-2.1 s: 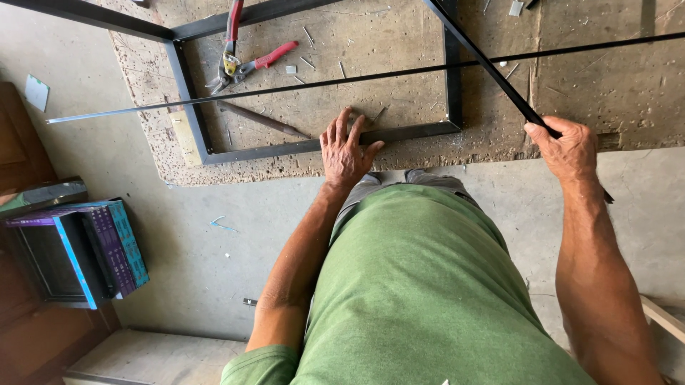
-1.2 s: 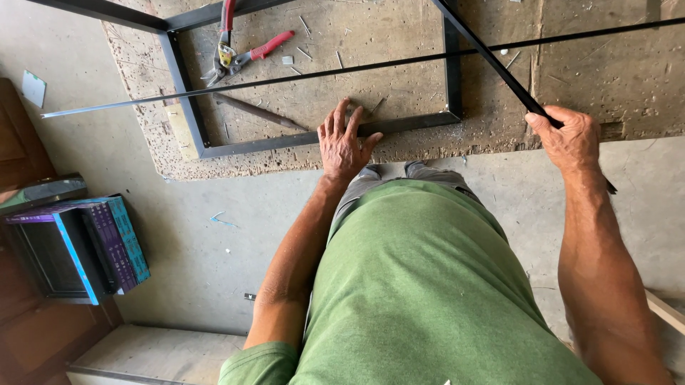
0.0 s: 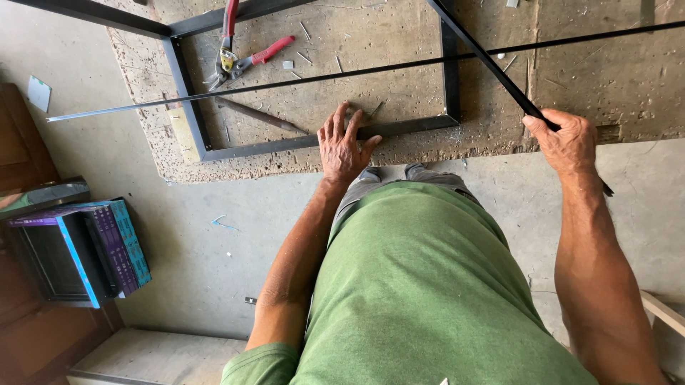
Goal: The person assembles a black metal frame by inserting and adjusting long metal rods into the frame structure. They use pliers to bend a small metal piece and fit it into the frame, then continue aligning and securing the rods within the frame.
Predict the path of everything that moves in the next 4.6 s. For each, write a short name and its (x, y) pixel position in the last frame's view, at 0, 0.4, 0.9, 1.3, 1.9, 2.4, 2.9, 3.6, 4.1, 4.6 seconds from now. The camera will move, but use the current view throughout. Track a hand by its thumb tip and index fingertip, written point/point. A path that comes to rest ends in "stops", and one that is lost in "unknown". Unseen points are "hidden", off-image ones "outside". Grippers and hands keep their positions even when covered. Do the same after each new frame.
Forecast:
bunch of short black metal strips: (512, 88) (510, 87) (470, 110) (538, 164) (623, 101) outside outside outside outside outside
left hand: (380, 137)/(361, 113) (380, 137)/(361, 113) (380, 140)/(365, 114) (377, 145)/(370, 120) (511, 186)/(507, 184) (565, 43)/(545, 41) (560, 3)/(544, 1) outside outside (579, 0)/outside
right hand: (527, 117)/(538, 128) (527, 117)/(538, 128) (498, 161)/(504, 158) (513, 202)/(499, 209) (569, 135)/(562, 125) (554, 191)/(541, 186) (437, 272)/(432, 272) (462, 267)/(457, 265) unknown

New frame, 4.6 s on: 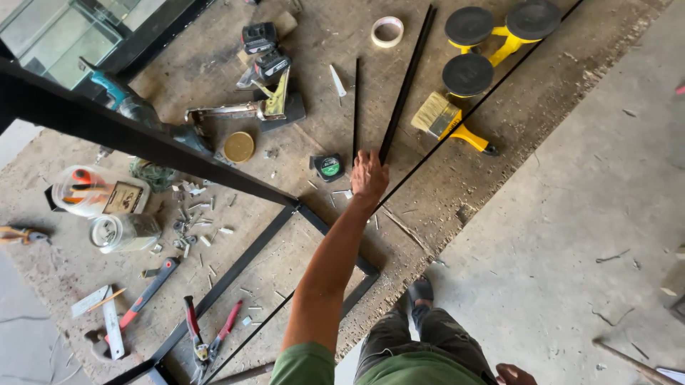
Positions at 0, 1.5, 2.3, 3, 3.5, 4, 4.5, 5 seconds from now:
bunch of short black metal strips: (406, 88) (405, 87) (408, 88) (403, 85) (367, 142) (375, 238) (298, 309) (240, 333)
left hand: (384, 168)/(375, 154) (383, 163)/(375, 165) (382, 164)/(374, 162) (374, 160)/(367, 155) (344, 234)/(336, 237) (327, 364)/(320, 364) (280, 343)/(269, 342) (230, 358)/(222, 356)
right hand: (497, 364)/(498, 365) (492, 368)/(487, 372) (485, 365)/(483, 368) (486, 358)/(485, 360) (472, 266)/(469, 273) (375, 210)/(376, 218) (318, 270)/(317, 273) (298, 305)/(297, 296)

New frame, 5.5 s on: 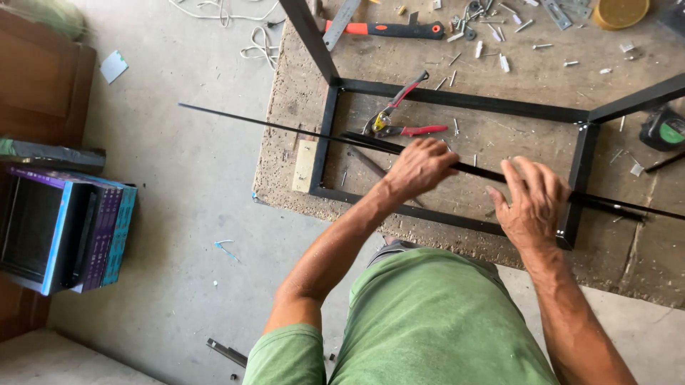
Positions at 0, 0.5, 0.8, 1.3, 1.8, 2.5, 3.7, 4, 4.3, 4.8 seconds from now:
bunch of short black metal strips: (492, 176) (593, 199) (598, 199) (542, 161) (463, 137) (455, 135) stops
long thin black metal strip: (433, 160) (433, 160) (433, 160) (433, 160) (433, 160) (433, 160) (433, 160) (433, 160) (417, 174) (458, 210)
red-handled tin snips: (390, 120) (390, 120) (391, 119) (361, 110) (279, 117) (283, 81) (291, 75) (288, 99) stops
left hand: (460, 173)/(453, 160) (402, 109)/(379, 96) (395, 111)/(387, 114) (359, 98)/(358, 97) (283, 108)/(279, 104) (273, 67)/(272, 75) (301, 76)/(282, 65) (343, 126)/(339, 104) (419, 177)/(410, 150) (476, 232)/(467, 220)
right hand: (487, 189)/(505, 164) (588, 204)/(596, 193) (594, 206)/(599, 194) (530, 162)/(529, 150) (455, 143)/(455, 132) (451, 141)/(452, 125) (472, 143)/(477, 121) (556, 187)/(576, 172) (588, 210)/(588, 203) (650, 272)/(650, 258)

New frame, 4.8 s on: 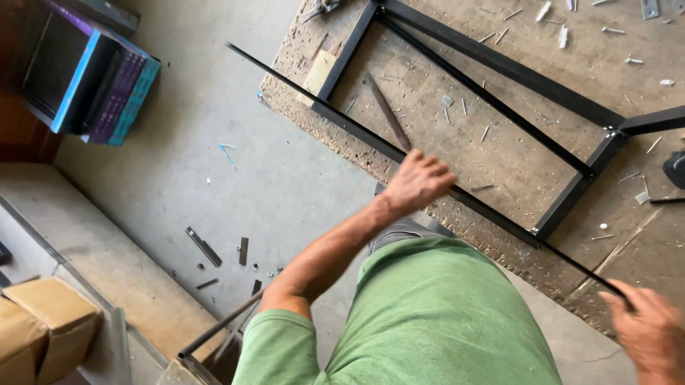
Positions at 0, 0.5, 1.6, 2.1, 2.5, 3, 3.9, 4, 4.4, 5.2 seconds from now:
long thin black metal strip: (455, 187) (524, 235) (509, 216) (508, 218) (506, 219) (500, 217) (497, 219) (498, 219) (502, 227) (506, 226)
left hand: (455, 193)/(451, 179) (434, 193)/(436, 183) (433, 183)/(431, 174) (430, 181)/(429, 173) (404, 162)/(398, 145) (320, 112)/(310, 103) (307, 111)/(314, 104) (308, 109)/(315, 103) (311, 114)/(314, 113) (311, 110)/(317, 107)
right hand: (603, 294)/(611, 282) (651, 319)/(650, 314) (583, 279)/(587, 272) (532, 245)/(535, 237) (518, 235)/(517, 228) (519, 235)/(518, 230) (519, 237)/(519, 231) stops

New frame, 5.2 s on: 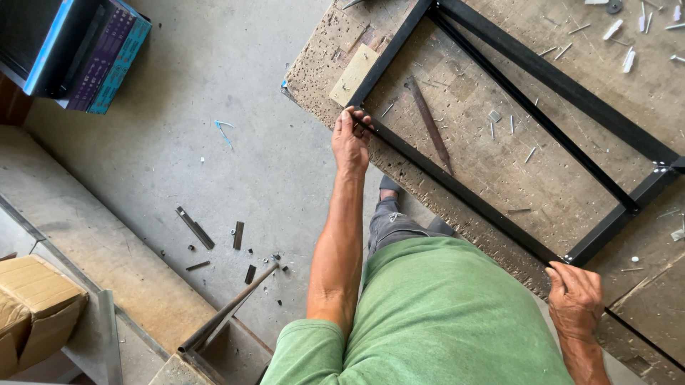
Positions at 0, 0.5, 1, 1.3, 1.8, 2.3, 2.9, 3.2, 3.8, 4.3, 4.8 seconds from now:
long thin black metal strip: (518, 238) (521, 238) (522, 238) (519, 235) (518, 235) (516, 234) (515, 229) (513, 229) (515, 228) (530, 246) (553, 264)
left hand: (345, 114)/(351, 111) (358, 114)/(357, 119) (356, 115)/(355, 121) (356, 116)/(355, 121) (356, 116)/(356, 122) (356, 115)/(355, 122) (356, 115)/(356, 122) (356, 115)/(356, 122) (361, 115)/(360, 123) (360, 111)/(356, 119) (359, 108)/(358, 120)
right hand: (549, 269)/(552, 263) (546, 262)/(549, 256) (543, 259)/(547, 254) (543, 258)/(546, 254) (545, 258)/(547, 255) (553, 265)/(553, 258) (554, 267)/(558, 262) (558, 270)/(561, 265) (554, 267)/(566, 263) (589, 204)/(606, 199) (678, 238)/outside

